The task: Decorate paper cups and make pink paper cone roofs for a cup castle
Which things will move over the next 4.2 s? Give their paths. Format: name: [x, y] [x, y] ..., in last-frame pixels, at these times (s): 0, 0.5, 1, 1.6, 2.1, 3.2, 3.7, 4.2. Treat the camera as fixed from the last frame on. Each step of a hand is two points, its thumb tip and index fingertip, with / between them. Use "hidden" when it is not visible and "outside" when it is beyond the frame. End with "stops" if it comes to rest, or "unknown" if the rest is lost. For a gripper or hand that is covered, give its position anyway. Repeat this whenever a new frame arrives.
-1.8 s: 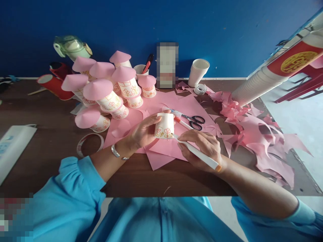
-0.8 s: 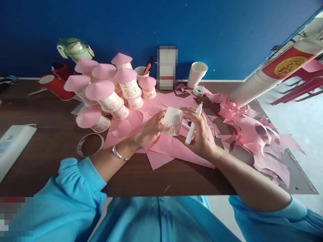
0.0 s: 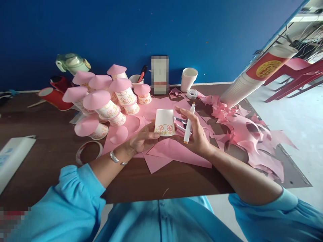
white paper cup with flower drawings: [165, 122] [162, 122] [160, 122] [161, 123] [163, 124] [158, 119] [158, 121] [153, 120]
white marker with orange end: [189, 124] [187, 123] [183, 127] [183, 128] [186, 126] [178, 124] [185, 128] [195, 125]
left hand: [162, 135]/[171, 124] [161, 135]/[168, 120] [169, 137]/[160, 117] [172, 138]/[161, 116] [171, 138]/[166, 117] [170, 134]/[162, 116] [166, 135]/[160, 119] [163, 134]/[154, 119]
right hand: [170, 139]/[180, 110] [171, 136]/[178, 111] [171, 134]/[171, 118] [170, 135]/[170, 119] [174, 130]/[174, 117] [175, 125]/[171, 119] [179, 125]/[174, 117] [187, 121]/[185, 113]

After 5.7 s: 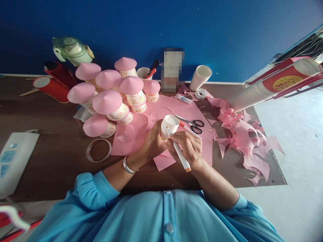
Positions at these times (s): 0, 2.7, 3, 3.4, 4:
white paper cup with flower drawings: [170, 126] hidden [164, 122] stops
white marker with orange end: [180, 153] [193, 147] [185, 151] [175, 151] [175, 147]
right hand: [170, 138]/[167, 137] [182, 135]/[180, 138] [175, 141]/[172, 143] [167, 139]/[164, 140] [168, 134]/[165, 134]

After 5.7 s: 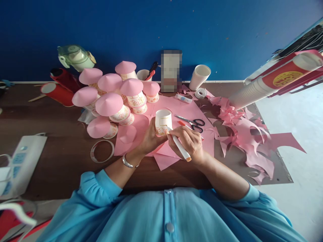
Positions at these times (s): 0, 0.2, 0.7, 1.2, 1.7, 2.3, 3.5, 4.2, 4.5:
white marker with orange end: [180, 145] [181, 145] [183, 141] [183, 141] [183, 141] [190, 126] [176, 146] [183, 140] [184, 139]
right hand: [172, 134]/[169, 136] [173, 133]/[171, 134] [175, 130]/[173, 133] [175, 130]/[173, 133] [175, 130]/[173, 133] [182, 122]/[178, 118] [167, 137]/[164, 134] [174, 132]/[171, 129] [175, 130]/[172, 129]

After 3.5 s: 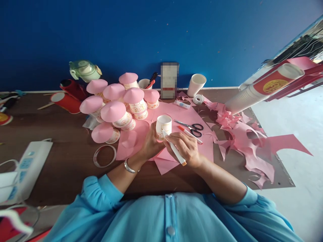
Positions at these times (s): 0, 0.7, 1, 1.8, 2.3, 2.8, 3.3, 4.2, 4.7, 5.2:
white marker with orange end: [175, 150] [181, 144] [183, 143] [183, 147] [183, 145] [182, 148] [182, 148] [184, 149] [182, 147] [180, 147]
right hand: [167, 141]/[164, 138] [173, 136]/[170, 133] [174, 134]/[171, 133] [174, 138]/[170, 135] [173, 138]/[170, 134] [173, 138]/[169, 138] [173, 140]/[170, 139] [174, 140]/[172, 140] [172, 138]/[169, 137] [172, 139]/[168, 137]

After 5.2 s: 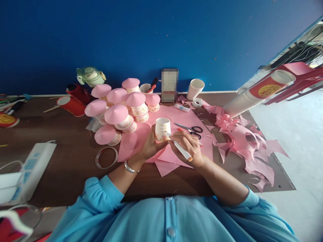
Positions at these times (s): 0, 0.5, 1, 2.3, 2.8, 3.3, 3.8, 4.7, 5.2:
white marker with orange end: [180, 148] [180, 148] [183, 143] [178, 128] [181, 126] [187, 131] [185, 145] [182, 145] [182, 146]
left hand: [171, 140]/[163, 130] [171, 140]/[163, 130] [170, 138]/[161, 126] [169, 139]/[161, 124] [165, 137]/[167, 126] [166, 133]/[155, 122] [169, 135]/[161, 125] stops
right hand: [172, 140]/[168, 139] [172, 140]/[168, 137] [176, 139]/[169, 134] [167, 138]/[170, 120] [167, 138]/[174, 118] [179, 129]/[175, 121] [177, 139]/[174, 138] [175, 140]/[172, 137] [174, 141]/[170, 140]

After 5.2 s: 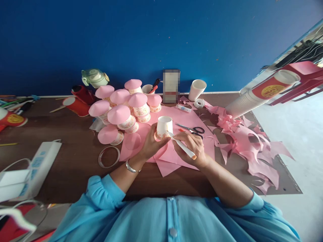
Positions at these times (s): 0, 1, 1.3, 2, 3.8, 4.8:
white marker with orange end: [183, 146] [185, 148] [187, 146] [188, 145] [178, 152] [186, 147]
left hand: [171, 137]/[163, 126] [172, 140]/[167, 130] [170, 139]/[168, 130] [165, 139]/[170, 132] [167, 139]/[165, 130] [166, 136]/[167, 129]
right hand: [175, 141]/[172, 140] [176, 141]/[173, 138] [179, 139]/[177, 137] [180, 138]/[178, 136] [171, 148]/[167, 143] [177, 139]/[175, 138]

